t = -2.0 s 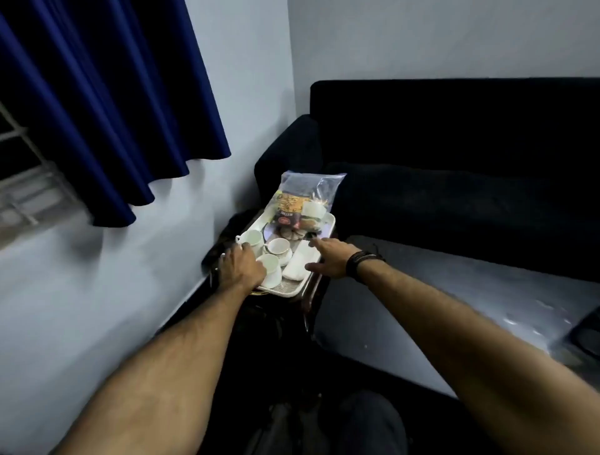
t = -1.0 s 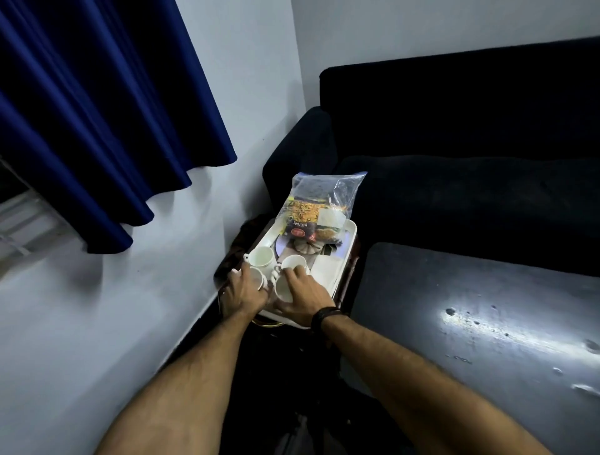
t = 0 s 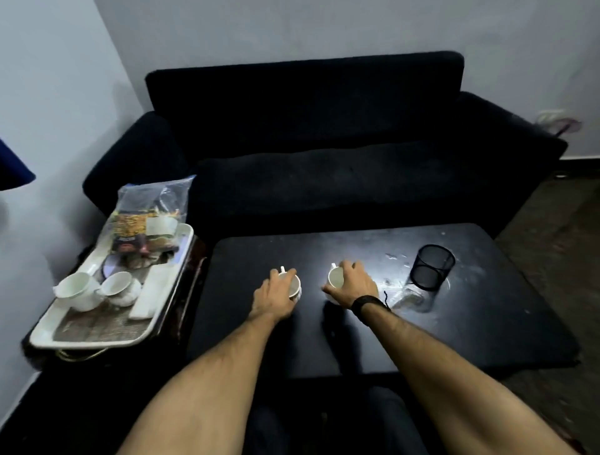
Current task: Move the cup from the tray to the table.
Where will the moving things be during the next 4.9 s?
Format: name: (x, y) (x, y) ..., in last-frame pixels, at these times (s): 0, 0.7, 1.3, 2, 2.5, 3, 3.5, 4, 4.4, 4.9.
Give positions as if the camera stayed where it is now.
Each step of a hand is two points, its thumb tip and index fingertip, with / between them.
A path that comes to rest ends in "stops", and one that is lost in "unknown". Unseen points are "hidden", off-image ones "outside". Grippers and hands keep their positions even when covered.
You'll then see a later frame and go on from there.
small white patterned cup: (292, 286) (309, 289) stops
pale green cup: (79, 292) (79, 292) (79, 292) (79, 292) (79, 292) (80, 286) (84, 283) (157, 234) (252, 231) (306, 246)
small white patterned cup: (120, 289) (120, 289) (120, 289) (120, 289) (120, 289) (114, 288) (145, 256) (245, 218) (339, 214) (337, 246)
left hand: (301, 293)/(295, 274) (321, 296)/(302, 284) (325, 290)/(306, 280) (248, 280)/(224, 260) (95, 303)/(72, 293) (93, 295)/(62, 283) (106, 285)/(71, 280) (167, 246)/(147, 218) (260, 238)/(249, 218) (309, 254)/(305, 236)
right hand: (322, 287)/(340, 269) (335, 299)/(348, 280) (335, 295)/(348, 277) (283, 272)/(291, 247) (142, 305)/(144, 278) (108, 301)/(113, 275) (133, 271)/(146, 247) (229, 220)/(249, 208) (321, 220)/(345, 210) (325, 253)/(346, 243)

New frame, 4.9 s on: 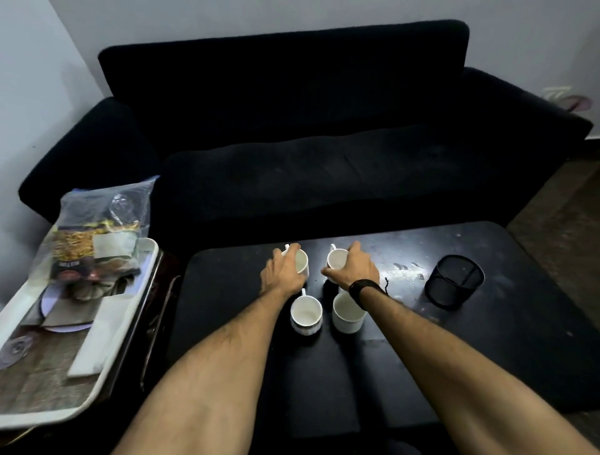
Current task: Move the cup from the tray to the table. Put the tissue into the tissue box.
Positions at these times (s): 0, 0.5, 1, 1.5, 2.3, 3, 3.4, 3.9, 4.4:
pale green cup: (299, 263) (308, 266) (309, 268) (303, 275) stops
folded white tissue: (98, 335) (98, 335) (98, 335) (98, 335) (98, 335) (101, 315) (130, 272) (229, 258) (417, 248)
left hand: (304, 273)/(298, 250) (314, 279)/(311, 257) (314, 284)/(310, 253) (297, 277)/(271, 240) (119, 343)/(82, 321) (91, 338)/(93, 332) (133, 295)/(133, 292) (212, 260)/(205, 267) (343, 277)/(344, 279)
right hand: (323, 270)/(348, 256) (323, 277)/(348, 261) (321, 272)/(349, 256) (315, 263)/(333, 238) (147, 329)/(165, 289) (122, 314)/(145, 310) (145, 289)/(150, 289) (244, 265)/(247, 258) (442, 254)/(442, 245)

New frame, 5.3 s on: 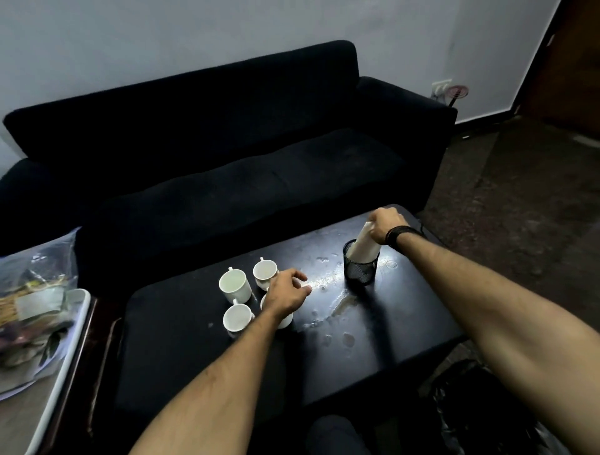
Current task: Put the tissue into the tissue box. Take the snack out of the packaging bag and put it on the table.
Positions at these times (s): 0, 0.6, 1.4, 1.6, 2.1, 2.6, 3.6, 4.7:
clear zip bag with blue seal: (34, 296) (34, 296) (34, 296) (34, 296) (34, 296) (33, 290) (118, 253) (138, 361)
orange and maroon snack packet: (9, 324) (9, 324) (9, 324) (9, 324) (9, 324) (9, 324) (89, 285) hidden
left hand: (309, 289)/(305, 282) (310, 289)/(304, 273) (144, 338)/(115, 313) (80, 372)/(40, 352) (51, 360)/(20, 361) (75, 361)/(40, 360) (71, 360)/(49, 364) (119, 343)/(112, 367)
right hand: (377, 228)/(369, 227) (366, 235)/(373, 211) (181, 300)/(183, 264) (127, 324)/(130, 286) (55, 347)/(68, 317) (19, 319)/(69, 294) (101, 272)/(121, 269) (159, 391)/(155, 378)

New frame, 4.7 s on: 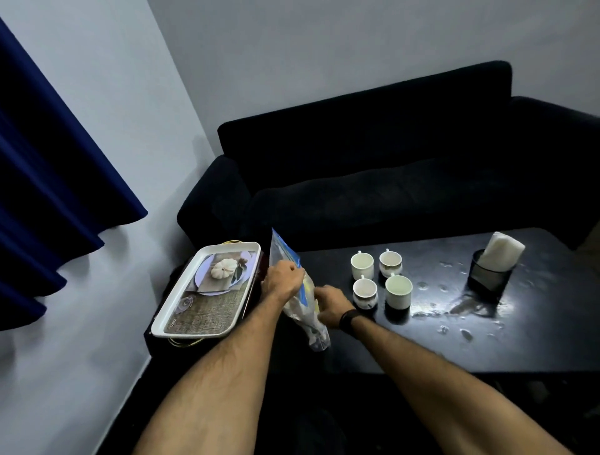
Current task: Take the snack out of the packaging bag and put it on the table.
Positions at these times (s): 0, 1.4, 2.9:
clear zip bag with blue seal: (298, 293) (307, 303) (313, 307)
left hand: (301, 270)/(296, 284) (306, 274)/(304, 286) (288, 291)/(278, 287)
right hand: (314, 313)/(311, 305) (310, 274)/(312, 278) (343, 280)/(344, 266)

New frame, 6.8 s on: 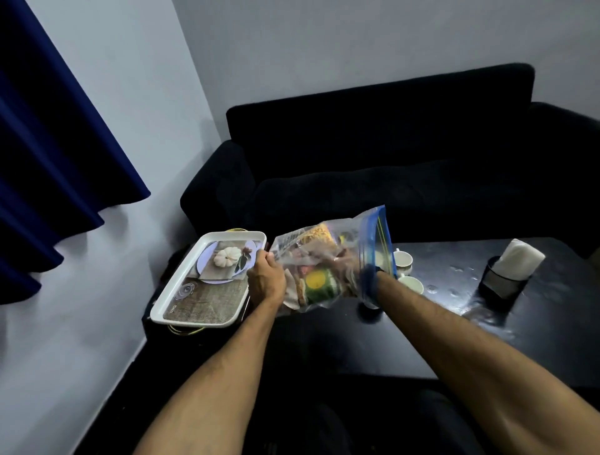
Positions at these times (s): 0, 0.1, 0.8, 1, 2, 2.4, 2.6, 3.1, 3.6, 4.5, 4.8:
clear zip bag with blue seal: (326, 263) (322, 259) (276, 268) (258, 261) (213, 270) stops
orange and maroon snack packet: hidden (323, 238) (359, 229) (366, 236) (316, 291) (315, 289) (314, 288) (309, 288) (323, 297) (315, 279) (323, 266)
green snack packet: hidden (323, 277) (351, 271) (358, 277) (322, 334) (319, 333) (323, 336) (321, 328) (288, 319) (286, 296) (293, 276)
left hand: (266, 255)/(270, 262) (258, 252)/(263, 258) (233, 256)/(233, 265) (204, 261)/(213, 273) (210, 291)/(181, 311) (268, 281)/(240, 267) (324, 318)/(295, 292) (327, 341)/(301, 315) (296, 333)/(273, 325) (293, 302)/(278, 286) (301, 281)/(287, 265)

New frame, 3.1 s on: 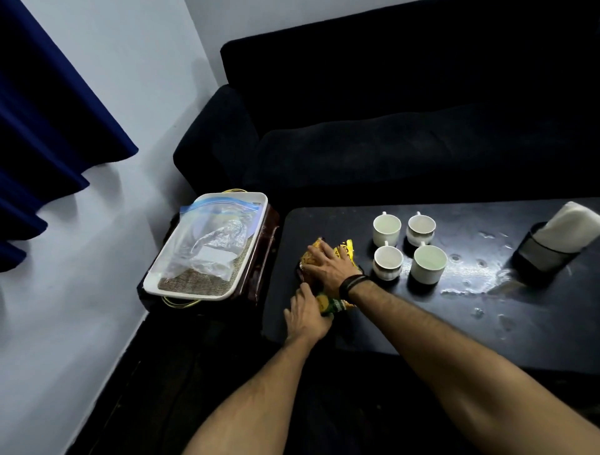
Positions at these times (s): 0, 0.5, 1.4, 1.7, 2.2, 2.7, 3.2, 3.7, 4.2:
orange and maroon snack packet: (314, 259) (330, 269) (321, 247) (330, 232) (332, 227) (340, 226) (342, 228) stops
green snack packet: (327, 303) (290, 292) (289, 267) (297, 243) (301, 228) (310, 227) stops
yellow snack packet: (345, 255) (345, 255) (345, 255) (345, 255) (345, 255) (338, 268) (337, 268) (335, 272) (317, 274)
left hand: (333, 316)/(306, 288) (299, 307)/(275, 298) (297, 273)/(280, 255) (306, 249)/(290, 232) (306, 234)/(295, 220) (309, 234)/(303, 218) (310, 233)/(300, 219) (308, 260)/(293, 243) (309, 285)/(302, 266)
right hand: (320, 281)/(304, 261) (346, 277)/(326, 257) (315, 258)/(317, 229) (331, 247)/(326, 222) (327, 237)/(329, 220) (333, 250)/(335, 228) (341, 252)/(338, 227) (337, 282)/(348, 268) (319, 286)/(324, 263)

